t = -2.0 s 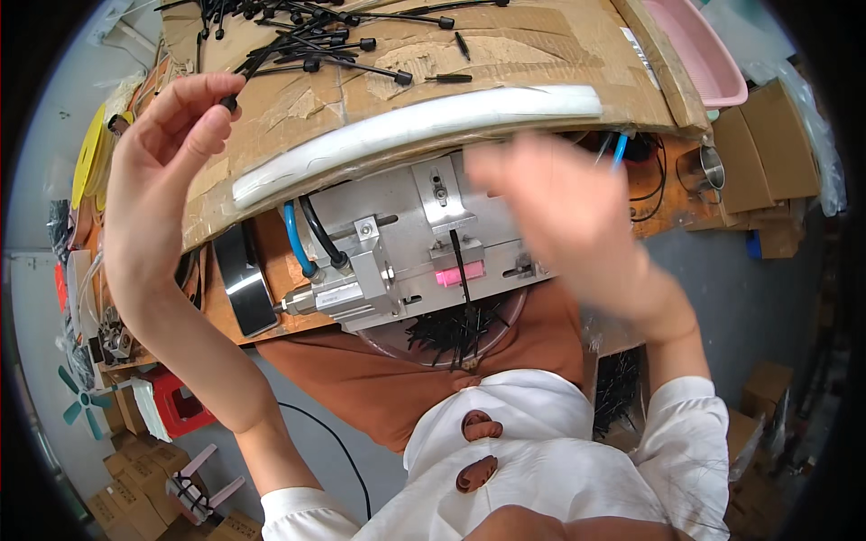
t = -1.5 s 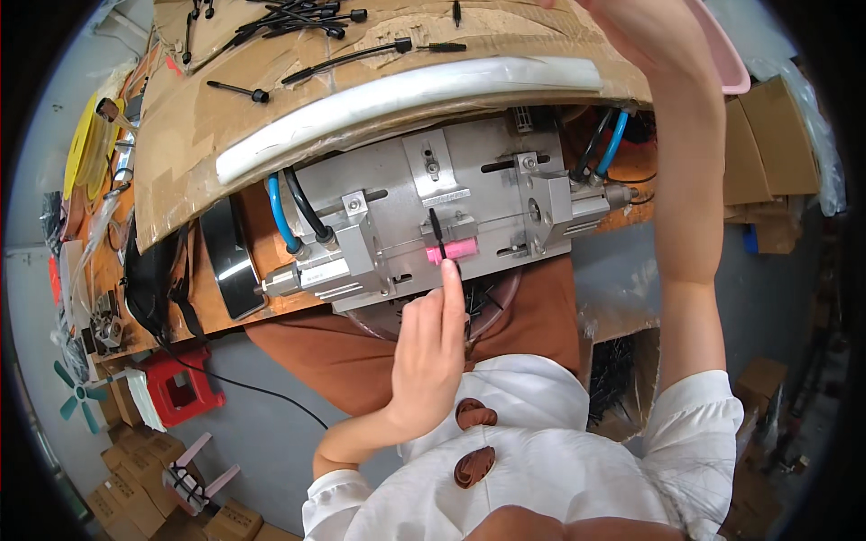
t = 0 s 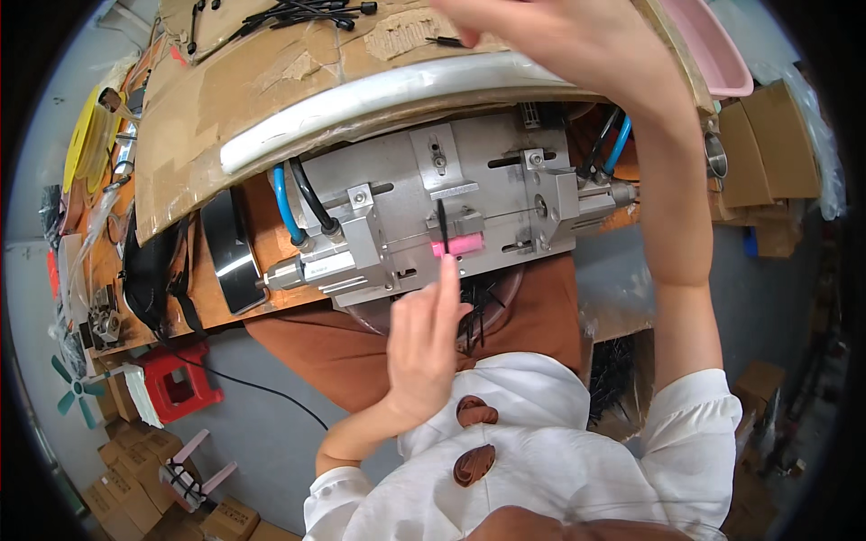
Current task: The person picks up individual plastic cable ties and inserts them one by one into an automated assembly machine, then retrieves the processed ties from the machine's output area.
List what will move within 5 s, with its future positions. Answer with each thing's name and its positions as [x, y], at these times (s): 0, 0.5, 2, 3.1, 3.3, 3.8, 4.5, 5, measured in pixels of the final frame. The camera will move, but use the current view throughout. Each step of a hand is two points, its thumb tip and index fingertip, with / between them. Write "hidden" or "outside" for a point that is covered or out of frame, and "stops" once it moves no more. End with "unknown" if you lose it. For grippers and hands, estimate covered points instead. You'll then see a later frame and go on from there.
black cable tie: [444, 237] [462, 239] hidden hidden hidden hidden hidden hidden
black cable tie: [445, 160] [520, 270] hidden hidden hidden hidden hidden hidden
black cable tie: hidden hidden [338, 71] [440, 180] [405, 158] [292, 99] [452, 230] [453, 231]
black cable tie: hidden hidden hidden hidden [591, 2] outside [629, 27] [594, 144]
left hand: [449, 305]/[448, 259] [466, 302]/[456, 250] [314, 50]/[321, 33] [414, 276]/[418, 242] [472, 194]/[471, 178] [296, 135]/[292, 101] [467, 305]/[456, 256] [468, 296]/[461, 244]
right hand: outside [512, 277]/[512, 227] outside [601, 14]/outside [596, 20]/outside [527, 4]/outside [657, 68]/[630, 34] [557, 234]/[579, 179]

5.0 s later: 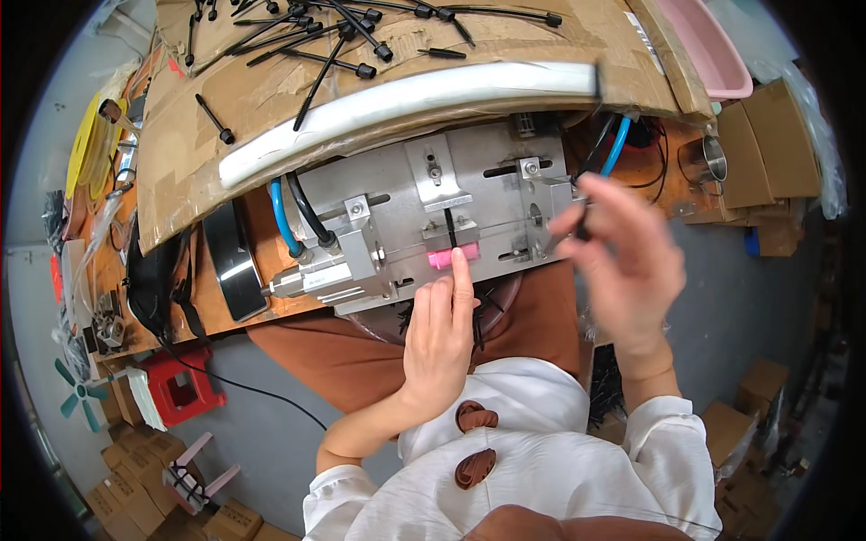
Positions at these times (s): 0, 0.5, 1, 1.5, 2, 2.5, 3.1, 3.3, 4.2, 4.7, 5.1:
black cable tie: [214, 118] [210, 113] [209, 107] [202, 109] [205, 107] [205, 113] [221, 183] [422, 247] hidden hidden hidden
black cable tie: [593, 149] [457, 247] [458, 250] [458, 250] [458, 250] [458, 250] [458, 250] [458, 250] hidden hidden hidden
black cable tie: [511, 12] [511, 12] [511, 12] [511, 12] [511, 12] [511, 12] outside outside [455, 241] [460, 259] [460, 259]
black cable tie: [319, 81] [319, 81] [319, 81] [319, 81] [319, 81] [319, 81] [319, 81] [319, 81] [300, 110] [289, 126] [448, 238]
short black tie piece: [464, 32] [464, 32] [467, 18] outside hidden hidden hidden hidden hidden hidden hidden
left hand: [467, 301]/[459, 250] [234, 115]/[231, 100] [246, 114]/[244, 108] [246, 120]/[247, 109] [248, 116]/[246, 103] [235, 129]/[232, 122] [284, 249]/[263, 207] [430, 324]/[423, 269] [330, 35]/[321, 22] [316, 136]/[296, 123] [463, 311]/[451, 260]
right hand: [555, 241]/[577, 185] [471, 308]/[459, 258] [484, 30]/[504, 26] outside [413, 7]/[432, 4] [699, 11]/[709, 17] outside outside [465, 308]/[460, 258] [447, 216]/[449, 176] outside

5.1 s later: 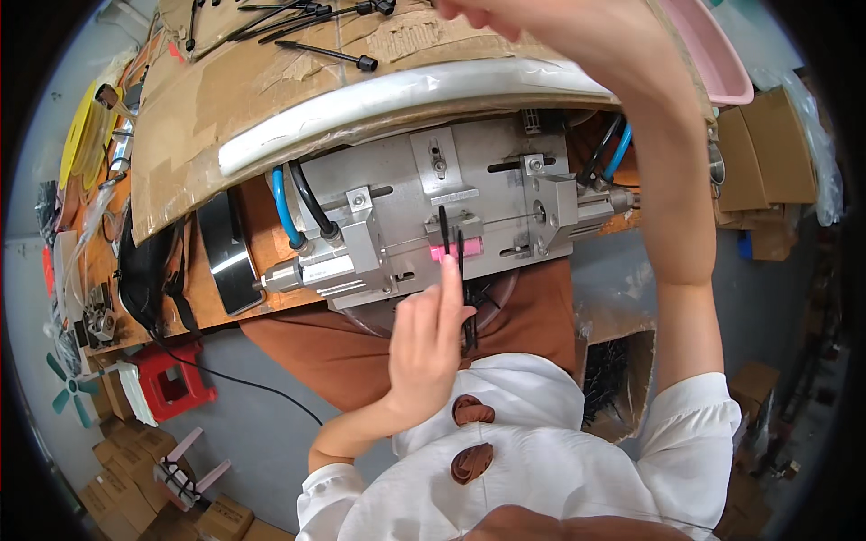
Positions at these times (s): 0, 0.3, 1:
black cable tie: [327, 53] [327, 53] [340, 95]
left hand: [458, 310]/[448, 259] [467, 300]/[459, 246] [364, 107]/[339, 93]
right hand: outside [568, 147]/[573, 107] outside

